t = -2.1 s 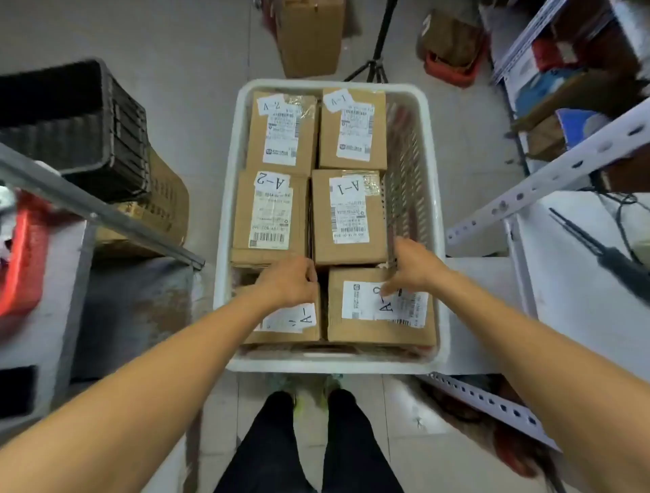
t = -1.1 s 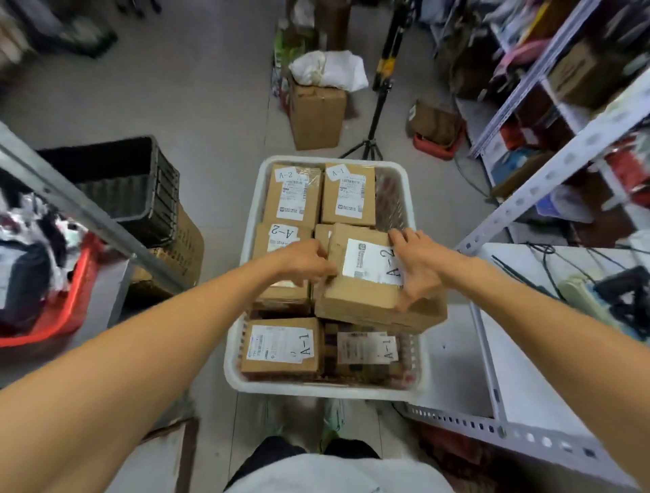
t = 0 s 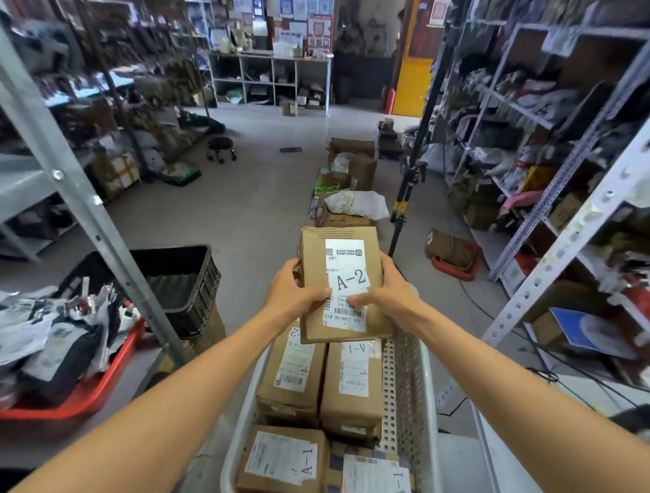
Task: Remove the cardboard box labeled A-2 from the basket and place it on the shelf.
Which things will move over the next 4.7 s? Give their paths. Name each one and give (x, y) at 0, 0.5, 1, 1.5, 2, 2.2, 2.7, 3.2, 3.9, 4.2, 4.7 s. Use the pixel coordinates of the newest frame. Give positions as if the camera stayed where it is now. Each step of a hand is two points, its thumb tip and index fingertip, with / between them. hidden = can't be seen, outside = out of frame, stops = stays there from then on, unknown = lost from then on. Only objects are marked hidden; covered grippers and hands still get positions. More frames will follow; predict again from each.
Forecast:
cardboard box labeled A-2: (343, 283) (328, 264) (302, 281) (335, 424) outside hidden hidden hidden hidden hidden hidden
left hand: (331, 289)/(302, 257) (314, 273)/(287, 230) (279, 289)/(266, 229) (301, 423)/(305, 327) outside unknown
right hand: (351, 304)/(368, 258) (335, 290)/(357, 230) (303, 312)/(354, 242) (334, 488)/(420, 379) outside unknown

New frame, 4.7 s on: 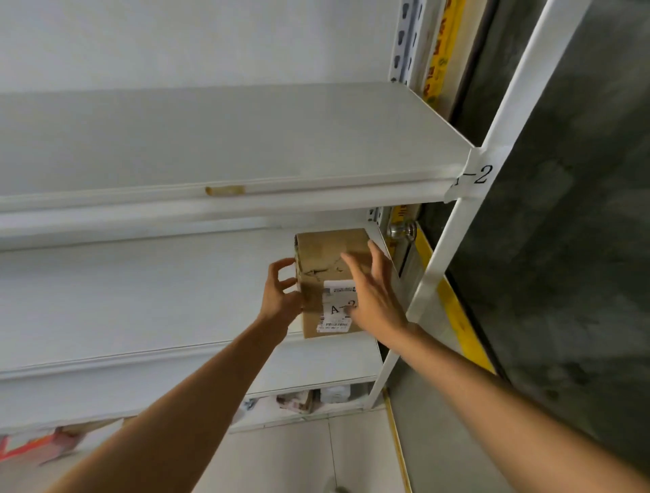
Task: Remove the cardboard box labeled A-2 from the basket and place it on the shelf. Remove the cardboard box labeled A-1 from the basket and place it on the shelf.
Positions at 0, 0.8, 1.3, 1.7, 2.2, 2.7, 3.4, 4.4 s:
cardboard box labeled A-2: (335, 283) (343, 293) (314, 345) stops
left hand: (304, 302)/(296, 263) (287, 316)/(281, 284) outside unknown
right hand: (348, 304)/(343, 251) (346, 316)/(333, 271) outside unknown

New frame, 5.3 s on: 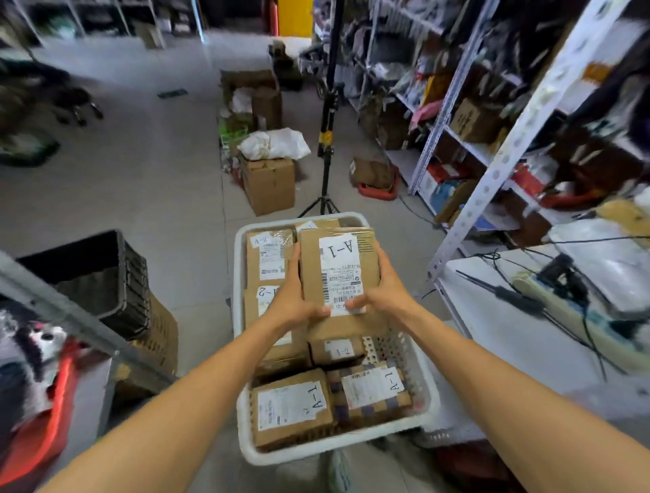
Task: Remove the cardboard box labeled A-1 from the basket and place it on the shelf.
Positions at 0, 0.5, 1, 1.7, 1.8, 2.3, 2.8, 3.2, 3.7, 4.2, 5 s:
cardboard box labeled A-1: (341, 282) (327, 317) outside outside hidden hidden hidden hidden hidden hidden hidden
left hand: (330, 311)/(296, 243) (309, 343)/(270, 256) outside/(335, 416) outside outside unknown
right hand: (347, 308)/(371, 247) (335, 352)/(372, 257) outside/(473, 447) unknown

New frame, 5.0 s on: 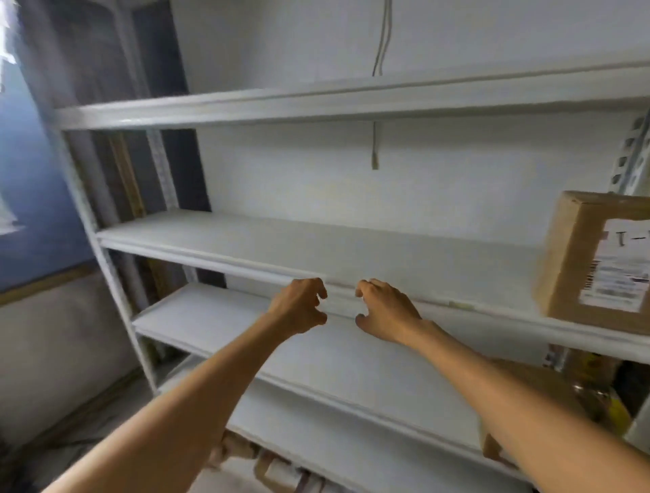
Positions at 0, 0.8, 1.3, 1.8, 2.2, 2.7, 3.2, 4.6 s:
right hand: (358, 314)/(359, 294) outside unknown

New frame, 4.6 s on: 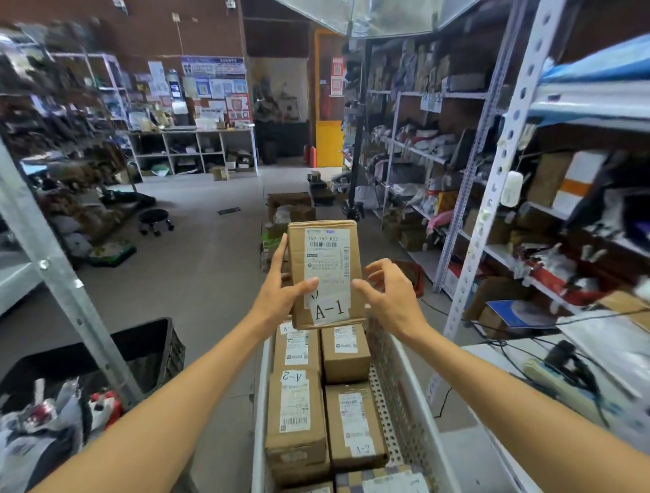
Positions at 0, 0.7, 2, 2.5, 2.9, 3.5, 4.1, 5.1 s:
smaller cardboard box labeled A-1: (327, 273) (375, 342) hidden hidden hidden hidden hidden hidden
left hand: (318, 279)/(285, 232) (362, 347)/(347, 283) unknown
right hand: (352, 278)/(365, 272) (430, 397)/(446, 379) unknown

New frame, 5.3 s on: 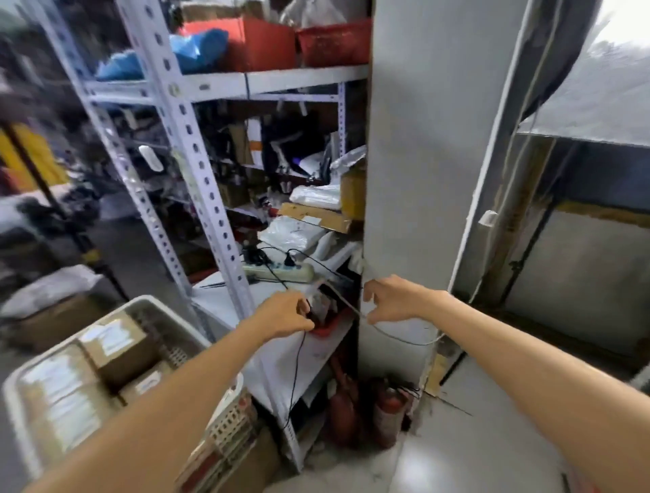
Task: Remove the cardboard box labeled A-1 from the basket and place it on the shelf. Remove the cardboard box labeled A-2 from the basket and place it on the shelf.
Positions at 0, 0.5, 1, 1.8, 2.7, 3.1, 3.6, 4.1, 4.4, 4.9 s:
worn cardboard box labeled A-2: (71, 427) (71, 427) (71, 427) (71, 427) (92, 416) (94, 416) (84, 366) (80, 317) (100, 336) (236, 369)
left hand: (313, 325)/(307, 314) (122, 440)/(107, 428) outside (29, 452)/(13, 451) (81, 443)/(57, 438) (95, 433)/(59, 429) (78, 395)/(40, 365) (69, 340)/(26, 295) (89, 367)/(38, 304) (226, 396)/(195, 317)
right hand: (366, 316)/(370, 301) (189, 403)/(190, 373) (66, 410)/(65, 389) (91, 389)/(92, 377) (107, 415)/(123, 391) (104, 427)/(109, 394) (87, 387)/(112, 334) (88, 349)/(122, 276) (106, 377)/(145, 285) (235, 406)/(283, 316)

